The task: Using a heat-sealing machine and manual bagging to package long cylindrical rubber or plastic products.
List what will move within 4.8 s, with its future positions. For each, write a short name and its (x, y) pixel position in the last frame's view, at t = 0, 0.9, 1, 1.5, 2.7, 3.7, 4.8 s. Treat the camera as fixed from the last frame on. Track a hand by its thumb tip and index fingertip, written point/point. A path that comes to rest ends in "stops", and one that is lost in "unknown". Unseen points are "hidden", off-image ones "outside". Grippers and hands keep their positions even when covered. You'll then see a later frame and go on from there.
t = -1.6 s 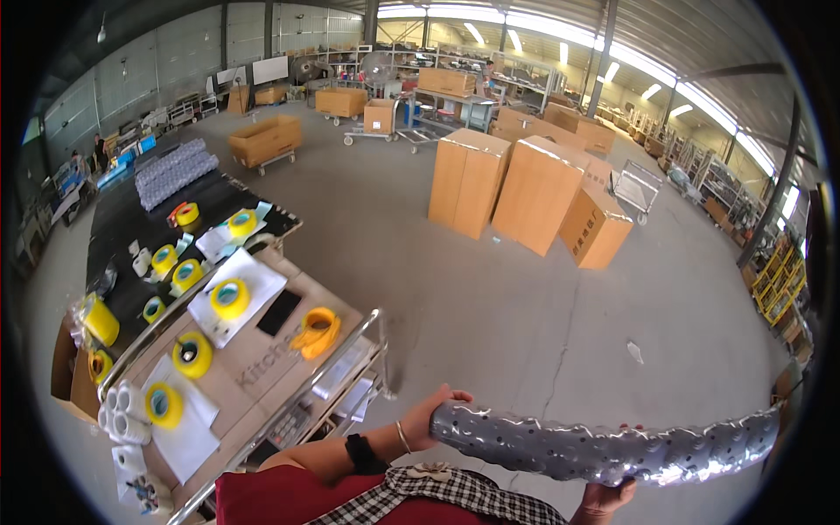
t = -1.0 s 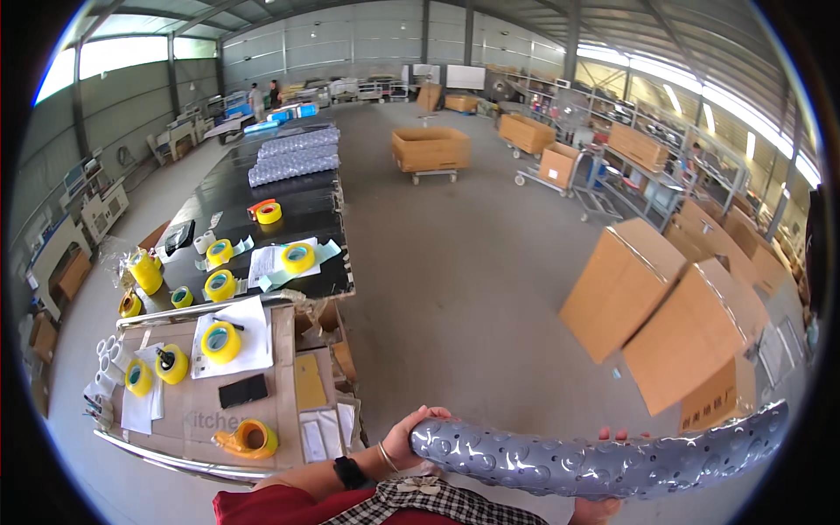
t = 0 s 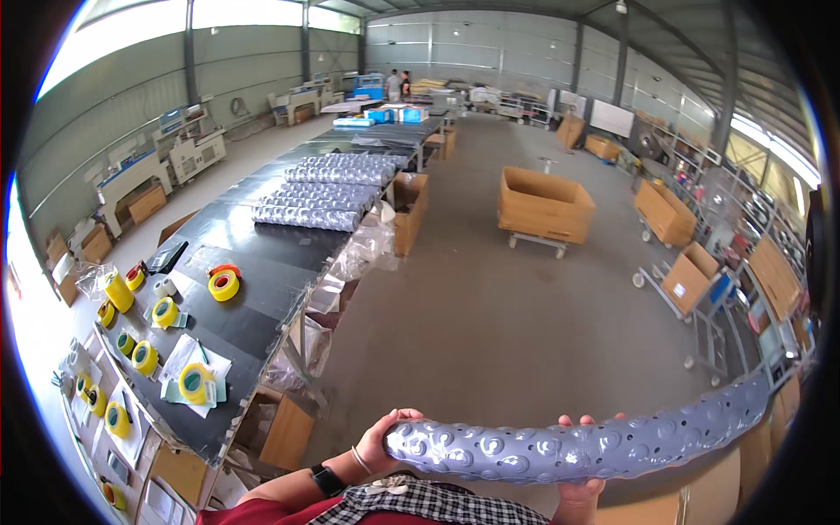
rolled lavender suction mat: (584, 450) (540, 177) (528, 159) (493, 130) (402, 151) (396, 150) (395, 160)
long gray plastic mailer bag: hidden hidden hidden (377, 131) (359, 138) (349, 149) (340, 157)
stack of flat gray mailer bags: hidden (367, 149) (367, 149) (367, 149) (356, 161) (349, 172) (339, 178)
left hand: (396, 409)/(420, 417) (459, 197)/(468, 204) (449, 193)/(455, 200) (427, 170)/(422, 168) (348, 170)/(341, 170) (321, 170)/(313, 176) (298, 167)/(289, 170)
right hand: (590, 484)/(619, 411) (544, 169)/(545, 160) (533, 157)/(532, 147) (485, 137)/(488, 132) (417, 147)/(413, 150) (407, 144)/(405, 148) (406, 154)/(404, 156)

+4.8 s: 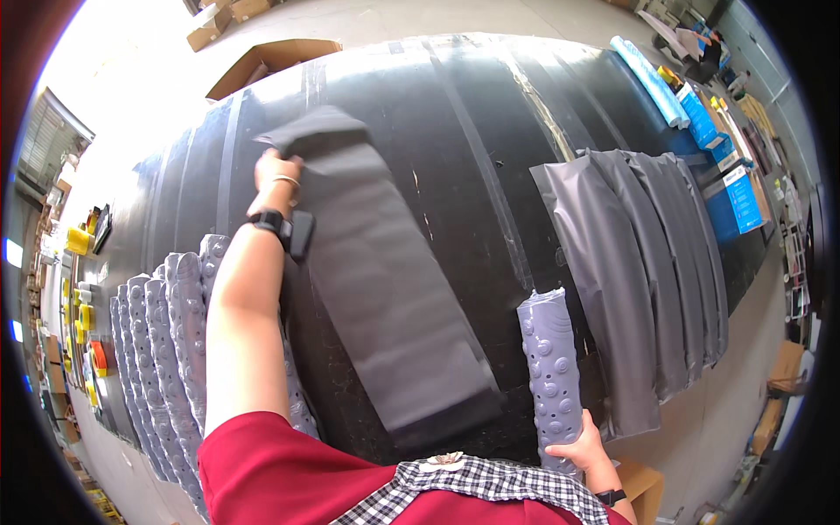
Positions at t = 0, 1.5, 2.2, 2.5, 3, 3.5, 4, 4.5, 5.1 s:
rolled lavender suction mat: (553, 387) (445, 356) (452, 362) (435, 360) (434, 362) (415, 354) (500, 376) (495, 378) (490, 381)
long gray plastic mailer bag: (381, 269) (283, 212) (283, 233) (279, 222) (290, 211) (303, 191) (546, 255) (574, 302) (582, 329)
stack of flat gray mailer bags: (385, 278) (314, 207) stops
left hand: (304, 160)/(281, 157) (349, 275)/(347, 274) (346, 269)/(343, 267) (336, 271)/(332, 269) (333, 301)/(326, 295) (333, 299)/(326, 297) (467, 370)/(454, 374) (474, 362)/(470, 358) (453, 366)/(441, 367)
right hand: (548, 451)/(571, 415) (496, 425)/(501, 362) (499, 387)/(466, 381) (467, 416)/(477, 354) (456, 400)/(446, 344) (381, 272)/(391, 259) (534, 364)/(535, 363) (531, 354)/(540, 335) (546, 361)/(540, 361)

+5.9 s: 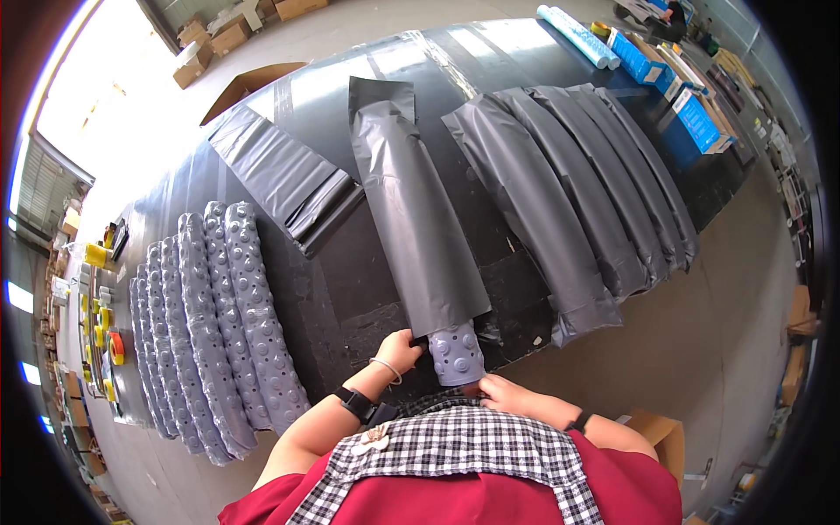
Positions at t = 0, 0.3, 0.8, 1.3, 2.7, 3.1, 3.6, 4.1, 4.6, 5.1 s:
long gray plastic mailer bag: (413, 217) (408, 233) (384, 233) (386, 238) (378, 222) (377, 220) (388, 265) (390, 262) (399, 241) (492, 229)
left hand: (424, 348)/(421, 343) (427, 366)/(427, 358) (398, 364)/(391, 368) (398, 367)/(396, 366) (387, 323)/(384, 318) (383, 323)/(391, 315) (382, 362)/(388, 376) (399, 359)/(378, 345) (454, 326)/(400, 287) (538, 305)/(491, 263)
right hand: (476, 401)/(471, 393) (438, 347)/(433, 337) (472, 363)/(478, 351) (442, 368)/(444, 360) (449, 301)/(448, 299) (448, 291)/(450, 289) (467, 337)/(476, 349) (457, 334)/(471, 338) (439, 373)/(470, 311) (561, 301)/(583, 257)

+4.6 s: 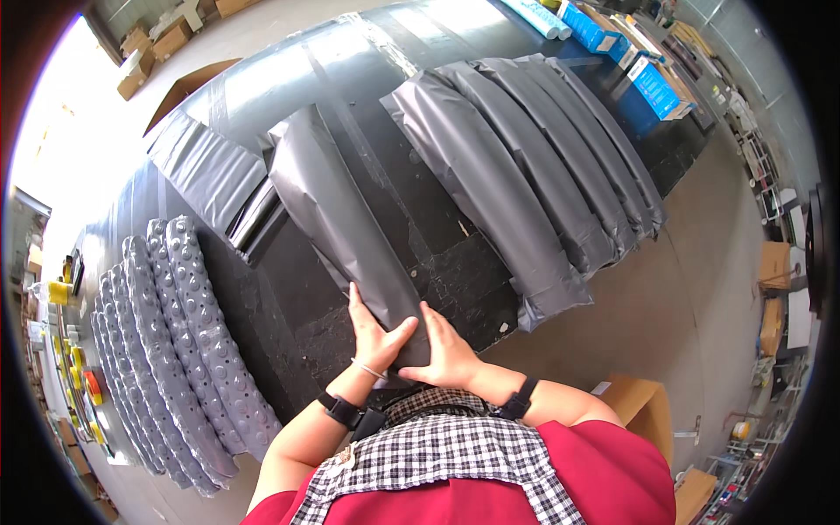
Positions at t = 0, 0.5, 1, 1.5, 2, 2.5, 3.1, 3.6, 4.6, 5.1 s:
rolled lavender suction mat: (214, 335) (214, 335) (214, 335) (214, 335) (214, 335) (214, 335) (210, 339) (291, 214) (294, 287) (289, 273)
long gray plastic mailer bag: (344, 236) (442, 213) (452, 209) (448, 187) stops
long gray plastic mailer bag: (214, 180) (214, 180) (214, 180) (214, 180) (212, 172) (211, 198) (211, 198) (211, 198) (201, 189) (197, 183)
stack of flat gray mailer bags: (219, 185) (219, 185) (219, 185) (219, 185) (217, 176) (216, 202) stops
gray bagged roll: (490, 197) (490, 197) (506, 193) (492, 172) (501, 163) stops
left hand: (414, 321)/(351, 285) (502, 289)/(447, 249) (508, 287)/(456, 239) (361, 281)/(344, 237) (266, 241)/(248, 214) (269, 321)/(268, 296) (221, 353)/(206, 340) (241, 278)/(231, 259) (231, 253)/(233, 253) (232, 250)/(224, 252)
right hand: (404, 373)/(429, 304) (527, 283)/(547, 235) (543, 267)/(543, 225) (474, 162)/(499, 144) (484, 157)/(502, 124) (433, 218)/(438, 177) (325, 361)/(311, 337) (369, 314)/(367, 262) (373, 346)/(365, 295) (330, 317)/(332, 266)

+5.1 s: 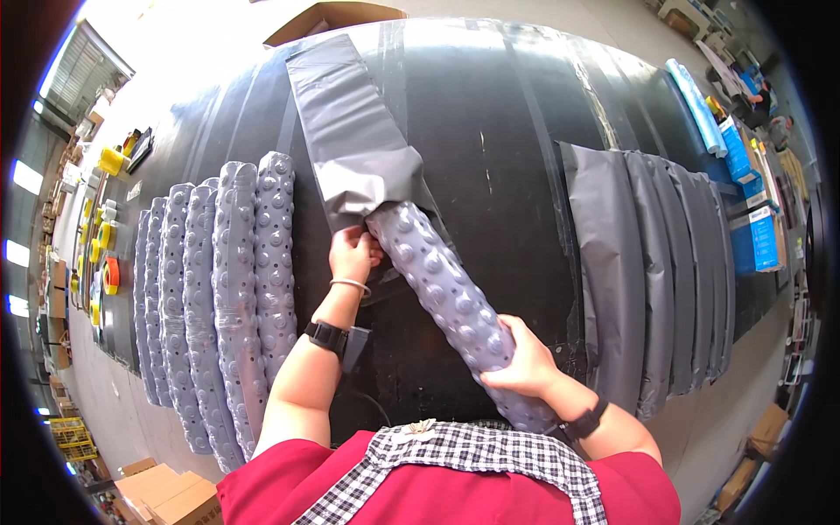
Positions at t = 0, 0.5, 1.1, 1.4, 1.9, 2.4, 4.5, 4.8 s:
rolled lavender suction mat: (450, 306) (407, 265) (413, 278) (413, 278) (476, 387) (484, 408) hidden hidden
long gray plastic mailer bag: (354, 138) (338, 99) (321, 118) (342, 106) (525, 233) (541, 286) (528, 296) (528, 296)
left hand: (368, 233)/(354, 228) (331, 191)/(300, 179) (350, 215)/(344, 210) (366, 216)/(365, 214) (450, 375)/(451, 369) (464, 404)/(466, 391) (434, 402)/(445, 383) (460, 362)/(477, 356)
right hand: (484, 373)/(498, 318) (424, 318)/(449, 267) (388, 206)/(416, 173) (416, 188)/(424, 190) (516, 379)/(522, 378) (494, 454)/(491, 443) (578, 490)/(581, 480) (575, 401)/(577, 394)

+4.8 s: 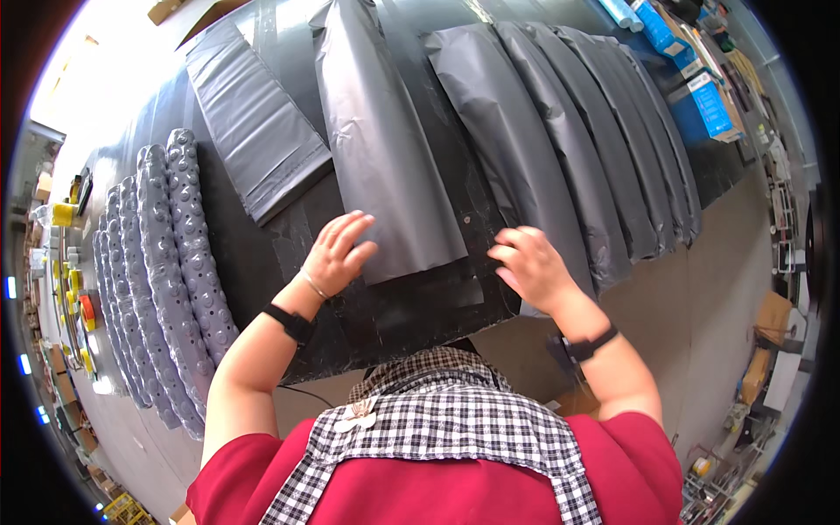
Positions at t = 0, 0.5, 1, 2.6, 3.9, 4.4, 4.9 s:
rolled lavender suction mat: (167, 282) (167, 282) (167, 282) (167, 282) (142, 296) (136, 308) (69, 312)
rolled lavender suction mat: (196, 260) (196, 260) (196, 260) (196, 260) (196, 260) (223, 251) (224, 246)
long gray plastic mailer bag: (385, 151) (375, 155) (373, 187) (472, 164) (478, 158) (463, 154) (463, 154)
left hand: (359, 254)/(369, 239) (374, 268)/(372, 261) (361, 306)/(372, 303) (517, 260)/(464, 208) (209, 328)/(160, 283) (182, 331)/(155, 293) (100, 350)/(75, 314)
right hand: (504, 272)/(496, 257) (454, 246)/(457, 242) (456, 280)/(470, 292) (499, 315)/(542, 260) (512, 295)/(554, 265) (229, 314)/(246, 267) (221, 298)/(247, 257)

